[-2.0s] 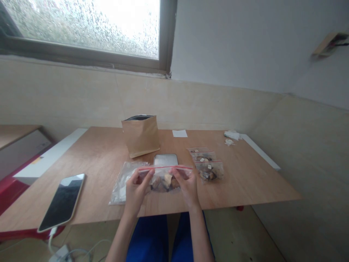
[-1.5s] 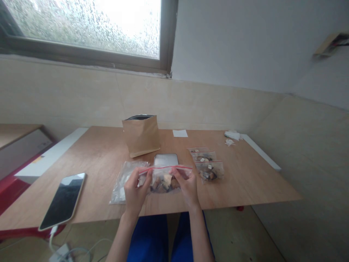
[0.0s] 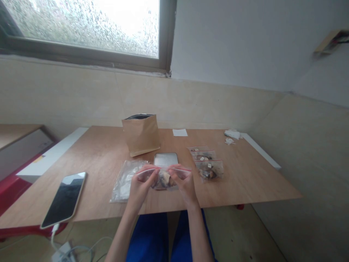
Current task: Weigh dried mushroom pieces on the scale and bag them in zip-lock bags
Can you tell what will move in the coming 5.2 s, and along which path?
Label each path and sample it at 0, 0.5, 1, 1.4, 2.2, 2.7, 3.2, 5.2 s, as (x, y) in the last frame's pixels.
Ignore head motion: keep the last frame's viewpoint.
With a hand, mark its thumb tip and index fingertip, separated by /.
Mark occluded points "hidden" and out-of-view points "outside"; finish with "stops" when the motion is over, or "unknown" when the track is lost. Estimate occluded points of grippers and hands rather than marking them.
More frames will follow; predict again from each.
clear zip-lock bag of dried mushrooms: (164, 179) (164, 179) (164, 180) (164, 179) (163, 180) (163, 181) (176, 182) (218, 182)
brown paper pouch with red label: (141, 135) (141, 135) (141, 135) (141, 135) (141, 135) (141, 135) (141, 135) (149, 154)
right hand: (168, 169)/(168, 170) (169, 168)/(169, 172) (165, 171)/(166, 171) (167, 170)/(167, 171) (165, 169)/(163, 173) (178, 164)/(166, 175) (201, 160)/(192, 174) unknown

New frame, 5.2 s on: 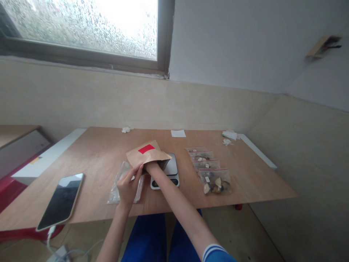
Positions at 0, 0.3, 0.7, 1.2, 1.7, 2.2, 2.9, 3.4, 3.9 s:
handful of dried mushroom pieces: hidden hidden hidden (152, 159) (171, 147) (169, 157) (163, 162) stops
left hand: (142, 171)/(143, 166) (140, 168)/(140, 164) (139, 165)/(139, 162) (140, 161)/(140, 159) (139, 152)/(139, 151) (136, 153)/(136, 152) (136, 155)/(135, 154) (132, 150)/(132, 150) (131, 149)/(131, 149)

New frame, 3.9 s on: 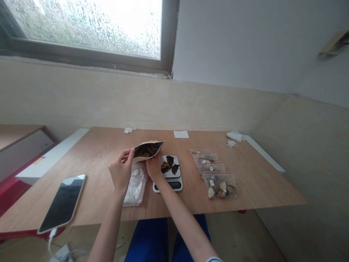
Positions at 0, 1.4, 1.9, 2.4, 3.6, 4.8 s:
left hand: (134, 151)/(134, 151) (138, 159)/(137, 157) (143, 163)/(143, 163) (142, 161)/(142, 160) (142, 163)/(141, 162) (144, 163)/(144, 162)
right hand: (148, 161)/(147, 156) (159, 160)/(148, 162) (141, 162)/(137, 157) (147, 164)/(143, 163) (160, 166)/(150, 170) (152, 166)/(144, 165)

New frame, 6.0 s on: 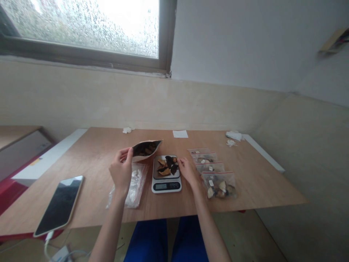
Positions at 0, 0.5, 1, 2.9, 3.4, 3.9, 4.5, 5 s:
brown paper pouch with red label: (146, 150) (141, 138) (141, 138) (151, 156) (151, 156) (150, 155) (145, 147) (141, 139)
dark dried mushroom piece: hidden hidden hidden hidden hidden (163, 164) (180, 161) (185, 167)
left hand: (132, 149)/(131, 150) (125, 145)/(118, 144) (137, 176)/(135, 174) (145, 170)/(144, 170) (144, 170)/(144, 169) (139, 163)/(138, 163) (126, 146)/(126, 147) (139, 161)/(134, 156)
right hand: (179, 160)/(176, 162) (186, 163)/(183, 165) (186, 174)/(182, 176) unknown

